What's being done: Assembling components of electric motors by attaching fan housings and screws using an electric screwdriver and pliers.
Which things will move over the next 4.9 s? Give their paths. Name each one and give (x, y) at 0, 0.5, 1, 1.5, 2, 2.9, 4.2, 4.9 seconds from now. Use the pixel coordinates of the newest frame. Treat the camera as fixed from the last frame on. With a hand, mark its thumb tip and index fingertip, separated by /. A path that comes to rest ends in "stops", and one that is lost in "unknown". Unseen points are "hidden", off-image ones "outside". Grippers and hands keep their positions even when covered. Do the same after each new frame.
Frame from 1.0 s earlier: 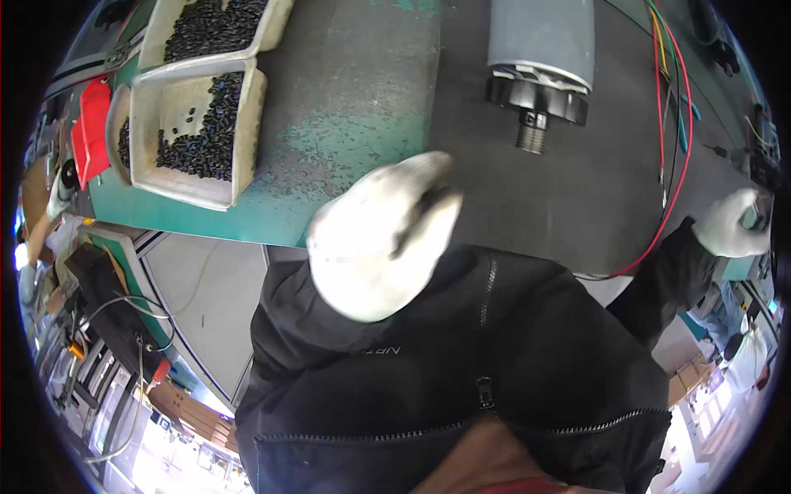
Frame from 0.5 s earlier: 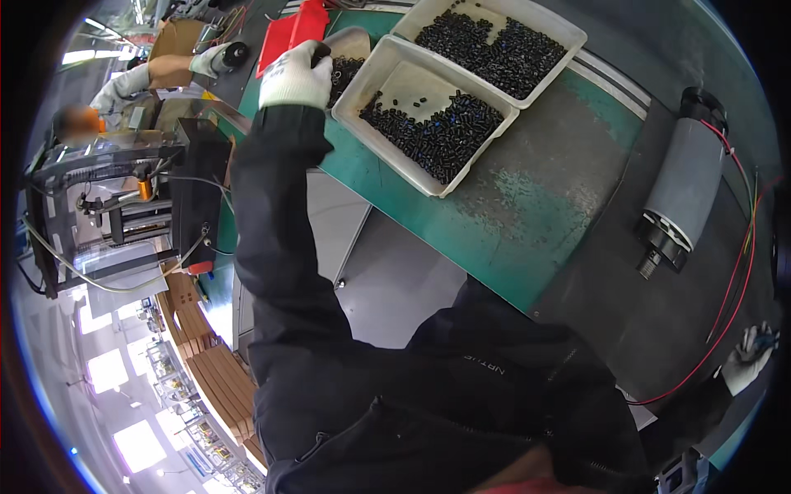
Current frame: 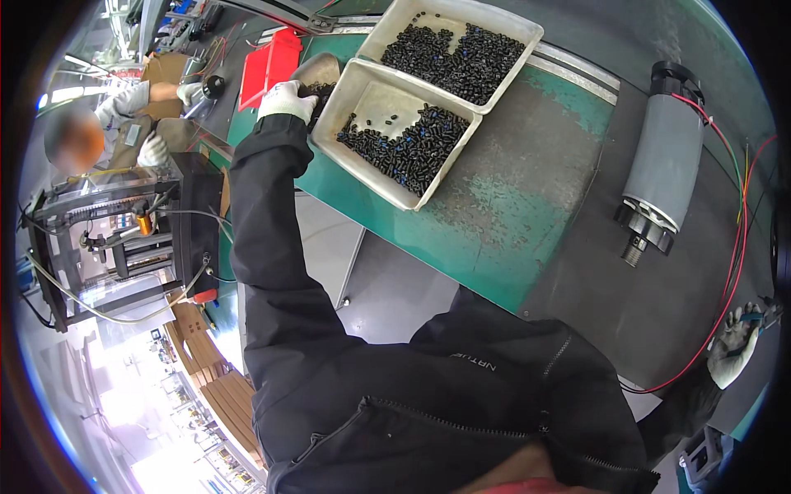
grey electric motor with black fan and wires: (665, 158) (665, 158) (665, 158) (665, 158) (665, 158) (719, 220) (683, 328) (655, 349)
blue-handled snap ring pliers: (753, 317) (753, 308) (726, 317) (719, 288) (719, 278) (754, 331) (751, 353) hidden
small black snap ring: hidden hidden hidden (687, 249) (680, 241) hidden (706, 359) hidden
left hand: (315, 98)/(301, 94) (287, 93)/(290, 95) (638, 235)/(628, 209) (684, 233)/(685, 219) (680, 225)/(679, 213) (712, 254)/(718, 91) (636, 418)/(724, 338) (646, 381)/(737, 273)
right hand: (752, 332)/(754, 308) (756, 322)/(757, 297) (710, 319)/(746, 270) (731, 321)/(749, 255) (730, 309)/(745, 240) (745, 350)/(747, 302) unknown

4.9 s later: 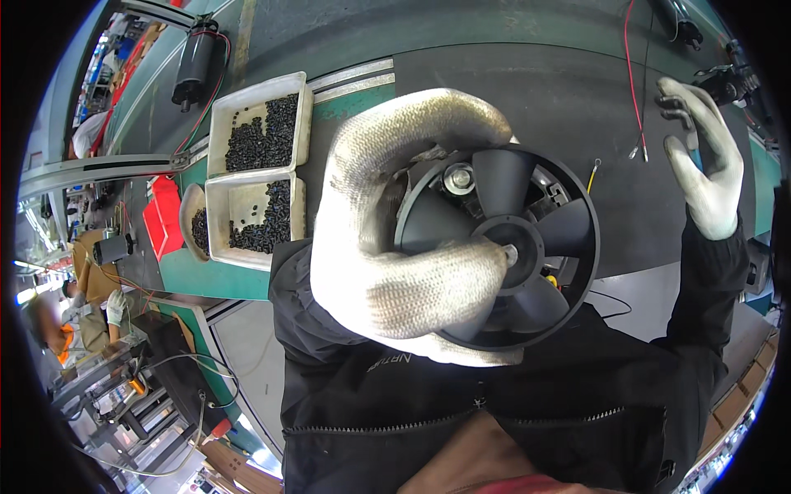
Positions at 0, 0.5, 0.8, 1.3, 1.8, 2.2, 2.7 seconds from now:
grey electric motor with black fan and wires: (501, 245) (527, 175) (519, 114) outside outside stops
blue-handled snap ring pliers: (687, 127) (682, 143) (701, 174) hidden hidden hidden hidden
grey electric motor with wires: (195, 64) (195, 64) (195, 64) (195, 64) (195, 64) (108, 148) (124, 138)
left hand: (470, 282)/(471, 114) (536, 279)/(565, 135) (500, 206)/(460, 90) (404, 260)/(402, 228) (189, 280)/(182, 278) (203, 261)/(190, 263) (207, 264)/(193, 270)
right hand: (677, 139)/(662, 83) (666, 173)/(684, 155) (520, 163)/(534, 101) outside outside (187, 95)/(210, 83) (213, 68)/(228, 53)

